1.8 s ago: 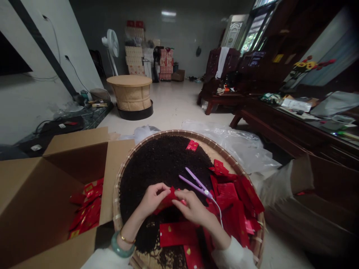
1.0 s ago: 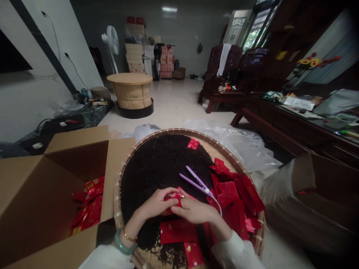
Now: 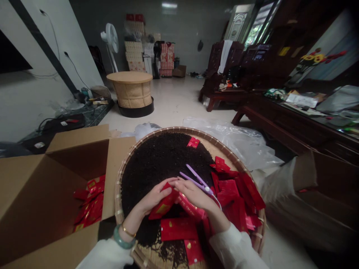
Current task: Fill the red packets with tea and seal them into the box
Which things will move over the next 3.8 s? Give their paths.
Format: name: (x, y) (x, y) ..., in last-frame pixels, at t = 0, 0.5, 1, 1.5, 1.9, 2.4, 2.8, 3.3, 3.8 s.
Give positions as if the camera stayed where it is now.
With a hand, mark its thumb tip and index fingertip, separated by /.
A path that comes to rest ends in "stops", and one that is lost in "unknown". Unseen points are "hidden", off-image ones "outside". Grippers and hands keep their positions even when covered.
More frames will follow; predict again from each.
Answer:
red foil tea packet: (164, 202) (164, 211) (161, 198) (162, 203) (160, 207) (166, 200) (170, 203) (168, 201) (169, 193)
left hand: (173, 189)/(177, 181) (173, 191)/(173, 183) (167, 179)/(172, 188) (171, 183)/(177, 192) (170, 183)/(176, 195) (170, 186)/(176, 202) (175, 192)/(178, 203) (172, 188)/(175, 200) (170, 186)/(173, 179)
right hand: (173, 184)/(164, 190) (171, 196)/(165, 188) (168, 189)/(170, 184) (166, 196)/(173, 199) (168, 197)/(170, 200) (171, 191)/(172, 199) (172, 200)/(181, 209) (176, 202)/(172, 206) (174, 186)/(178, 195)

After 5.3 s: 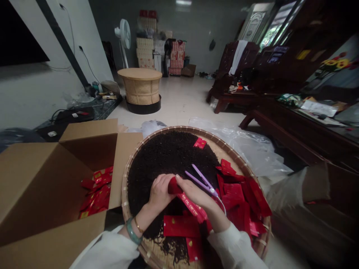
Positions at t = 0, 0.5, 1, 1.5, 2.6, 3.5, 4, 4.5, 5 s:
red foil tea packet: (173, 187) (172, 186) (160, 175) (153, 171) (157, 172) (164, 176) stops
left hand: (175, 187)/(175, 177) (175, 188)/(176, 177) (166, 175)/(159, 164) (159, 170)/(150, 161) (164, 172)/(156, 163) (167, 178)/(165, 167) (166, 177)/(162, 166) stops
right hand: (175, 174)/(171, 192) (175, 179)/(170, 195) (170, 189)/(172, 168) (144, 210)/(141, 193) (174, 171)/(175, 170) (183, 157)/(173, 158) (180, 167)/(174, 162) (175, 193)/(169, 178) (179, 182)/(177, 173)

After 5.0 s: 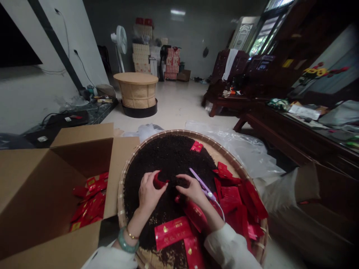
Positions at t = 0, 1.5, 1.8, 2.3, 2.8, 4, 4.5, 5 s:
red foil tea packet: (160, 181) (161, 182) (161, 183) (171, 190) (167, 189) (167, 203) (166, 201) (165, 206)
left hand: (164, 182)/(159, 171) (165, 184)/(161, 172) (166, 184)/(160, 171) (174, 192)/(174, 185) (174, 191)/(170, 185) (171, 183)/(168, 188) (171, 182)/(170, 185) (172, 184)/(168, 189)
right hand: (177, 187)/(175, 177) (175, 175)/(171, 176) (165, 189)/(162, 182) (180, 175)/(183, 176) (176, 190)/(170, 182) (169, 189)/(177, 197) (174, 182)/(177, 185) (169, 193)/(178, 200)

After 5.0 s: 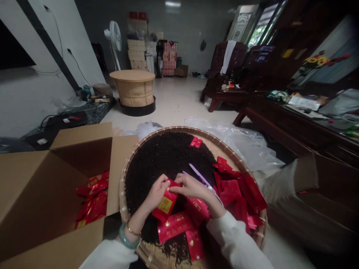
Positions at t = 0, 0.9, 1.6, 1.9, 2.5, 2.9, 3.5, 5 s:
red foil tea packet: (166, 202) (169, 201) (170, 193) (173, 201) (171, 197) (170, 194) (168, 194) (163, 188)
left hand: (171, 180)/(168, 186) (172, 180)/(169, 182) (168, 178)/(179, 193) (173, 187)/(179, 199) (170, 180)/(179, 192) (166, 177)/(179, 192) (164, 175)/(177, 191) (159, 171)/(176, 175)
right hand: (169, 188)/(178, 195) (171, 180)/(174, 184) (178, 177)/(175, 181) (184, 197)/(178, 196) (177, 182)/(176, 183) (178, 168)/(179, 168) (167, 177)/(176, 188) (193, 179)/(194, 167)

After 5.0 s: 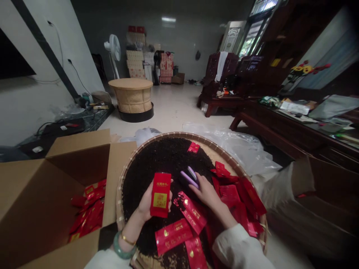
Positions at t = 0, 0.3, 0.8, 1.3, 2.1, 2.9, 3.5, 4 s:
red foil tea packet: (160, 195) (164, 200) (165, 207) (168, 207) (167, 207) (167, 207) (167, 209) (163, 199)
purple heat sealer: (194, 180) (185, 183) (177, 187) (179, 185) (179, 185) (179, 185) (177, 187) (192, 183)
left hand: (156, 177)/(174, 181) (161, 181)/(176, 193) (165, 194)/(176, 198) (169, 192)/(177, 207) (164, 185)/(179, 204) (167, 186)/(178, 202) (168, 188)/(180, 201) (161, 179)/(175, 193)
right hand: (191, 184)/(192, 172) (183, 192)/(180, 178) (175, 194)/(174, 193) (177, 191)/(176, 191) (177, 190)/(175, 191) (176, 190)/(173, 188) (175, 192)/(174, 193) (193, 185)/(194, 180)

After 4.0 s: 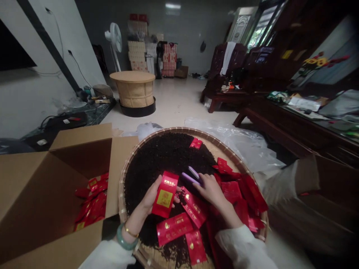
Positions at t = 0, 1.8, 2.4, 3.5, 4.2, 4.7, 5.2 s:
purple heat sealer: (194, 179) (200, 185) stops
red foil tea packet: (193, 208) (190, 197) (185, 199) (181, 201) (177, 195) (179, 194) (171, 204)
left hand: (164, 174)/(177, 189) (108, 172)/(115, 172) (183, 198)/(183, 193) (181, 191)/(185, 201) (179, 189)/(179, 192) (179, 189)/(181, 190) (180, 188)/(183, 196)
right hand: (195, 181)/(196, 176) (200, 204)/(193, 196) (197, 202)/(199, 183) (187, 198)/(187, 202) (181, 199)/(178, 203) unknown

